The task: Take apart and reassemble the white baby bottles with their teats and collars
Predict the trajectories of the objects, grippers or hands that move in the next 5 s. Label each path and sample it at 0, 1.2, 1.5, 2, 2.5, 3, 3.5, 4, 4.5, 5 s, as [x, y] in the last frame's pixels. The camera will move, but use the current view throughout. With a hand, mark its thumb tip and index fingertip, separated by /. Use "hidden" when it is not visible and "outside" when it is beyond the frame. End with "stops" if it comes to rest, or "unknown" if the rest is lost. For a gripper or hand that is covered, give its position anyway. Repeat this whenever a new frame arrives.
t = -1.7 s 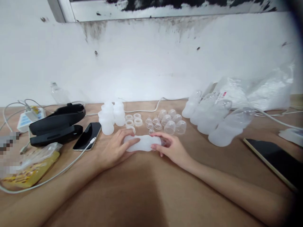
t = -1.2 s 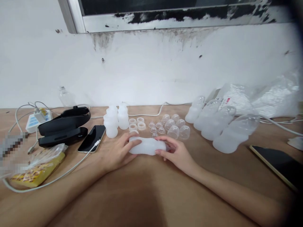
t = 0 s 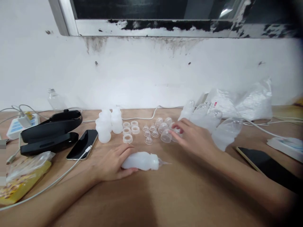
white baby bottle: [140, 161] [127, 141] [131, 150] [134, 151] [155, 153] [189, 115] [182, 118] stops
clear dome bottle cap: [177, 134] [156, 138] [156, 145] [157, 148] [185, 134] [199, 102] [194, 104] [189, 106] stops
left hand: [135, 167]/[136, 151] [124, 139]/[126, 139] [130, 149]/[129, 144] [132, 152]/[130, 147] [146, 173]/[143, 148] [146, 168]/[146, 158] [147, 169]/[146, 159] [141, 186]/[146, 155] [140, 189]/[146, 156] [140, 189]/[146, 155]
right hand: [165, 136]/[166, 134] [164, 139]/[161, 135] [160, 148]/[158, 139] [157, 153]/[152, 140] [182, 142]/[173, 124] [191, 107]/[195, 99] [182, 107]/[188, 102] [160, 167]/[148, 144] [159, 185]/[146, 162] [160, 185]/[146, 161]

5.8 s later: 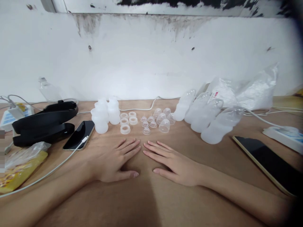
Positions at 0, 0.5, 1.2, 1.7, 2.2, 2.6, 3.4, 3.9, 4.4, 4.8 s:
white screw collar ring: [125, 129] [125, 128] [140, 159] [132, 143] [135, 142] [138, 143] [141, 146] [142, 147] [140, 144] [141, 144]
clear silicone teat: [146, 130] [146, 130] [145, 133] [148, 129] [138, 140] [139, 142] [142, 143] [142, 144] [140, 140] [141, 140]

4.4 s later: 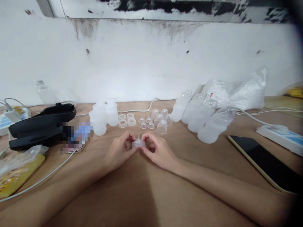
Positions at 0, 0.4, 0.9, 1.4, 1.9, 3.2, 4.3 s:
white screw collar ring: [138, 144] [139, 144] [138, 143] [140, 143] [140, 144] [138, 139] [144, 134]
clear silicone teat: [138, 140] [139, 140] [138, 141] [139, 141] [140, 142] [141, 135] [147, 133]
white baby bottle: [99, 124] [99, 124] [99, 124] [99, 124] [99, 124] [99, 124] [123, 130]
left hand: [138, 146]/[135, 141] [136, 145]/[136, 142] [138, 145]/[135, 143] [139, 140]/[138, 140] [139, 143]/[139, 142] [131, 143]/[135, 131] [129, 141]/[124, 125]
right hand: [144, 146]/[142, 142] [144, 146]/[142, 143] [142, 141]/[140, 140] [143, 140]/[141, 140] [143, 142]/[143, 142] [140, 144]/[141, 126] [144, 136]/[143, 128]

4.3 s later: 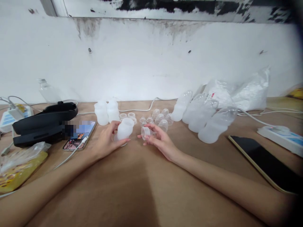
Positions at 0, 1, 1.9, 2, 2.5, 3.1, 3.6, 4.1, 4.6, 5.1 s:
white screw collar ring: [145, 133] [146, 137] [148, 141] [149, 140] [149, 138] [150, 137] [149, 139] [148, 141] [151, 144] [145, 136]
clear silicone teat: [148, 132] [152, 136] [155, 140] [155, 139] [156, 138] [156, 137] [155, 139] [155, 141] [153, 137] [152, 134]
white baby bottle: [125, 129] [129, 140] [133, 142] [132, 140] [133, 139] [133, 137] [133, 139] [131, 141] [133, 145] [129, 139]
left hand: [130, 140]/[125, 125] [128, 146]/[129, 133] [129, 149]/[135, 135] [128, 145]/[130, 128] [128, 146]/[131, 132] [128, 144]/[130, 128] [130, 147]/[131, 134] [128, 146]/[127, 136] [129, 152]/[131, 140] [126, 146]/[124, 133]
right hand: [146, 136]/[145, 127] [144, 145]/[143, 132] [144, 143]/[142, 136] [144, 144]/[143, 135] [145, 142]/[144, 133] [145, 142]/[144, 133] [144, 146]/[143, 134] [144, 149]/[141, 134] [146, 144]/[142, 139] [164, 130]/[164, 118]

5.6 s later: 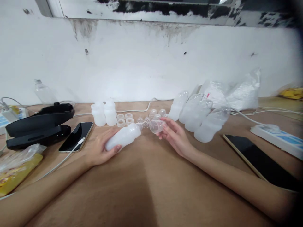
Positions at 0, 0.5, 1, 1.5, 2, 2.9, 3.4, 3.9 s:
white screw collar ring: [136, 130] [137, 132] [141, 140] [141, 144] [143, 146] hidden hidden hidden
clear silicone teat: [142, 125] [142, 128] [147, 137] [148, 142] [150, 144] hidden hidden hidden
white baby bottle: [122, 138] [123, 139] [126, 145] [127, 148] [129, 150] [188, 120] [181, 115] [182, 115]
clear dome bottle cap: [156, 126] [154, 129] [151, 135] [150, 143] [151, 144] [194, 103] [190, 101] [191, 101]
left hand: [119, 144]/[123, 131] [122, 145]/[125, 130] [125, 151]/[129, 137] [125, 154]/[131, 138] [128, 156]/[133, 141] [130, 154]/[133, 135] [131, 156]/[134, 138] [131, 158]/[136, 141]
right hand: [161, 126]/[159, 122] [161, 126]/[157, 123] [154, 141]/[153, 131] [150, 149]/[144, 134] [150, 153]/[144, 138] [185, 108]/[189, 101] [183, 105]/[189, 98] [174, 106]/[184, 89]

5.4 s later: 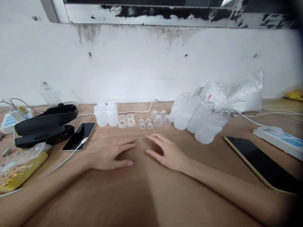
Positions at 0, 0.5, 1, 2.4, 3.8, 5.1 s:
white screw collar ring: [131, 122] [135, 132] [141, 158] [134, 145] [134, 144] [137, 142]
clear silicone teat: [150, 125] [151, 125] [146, 144] [137, 141] [135, 143] [137, 139]
left hand: [132, 162]/[139, 141] [136, 140]/[137, 134] [143, 169]/[145, 152] [138, 153]/[139, 139] [137, 150]/[137, 138] [138, 144]/[136, 141]
right hand: [149, 149]/[144, 134] [150, 125]/[150, 123] [147, 146]/[146, 145] [145, 150]/[133, 142] [142, 154]/[133, 146] [140, 146]/[138, 140]

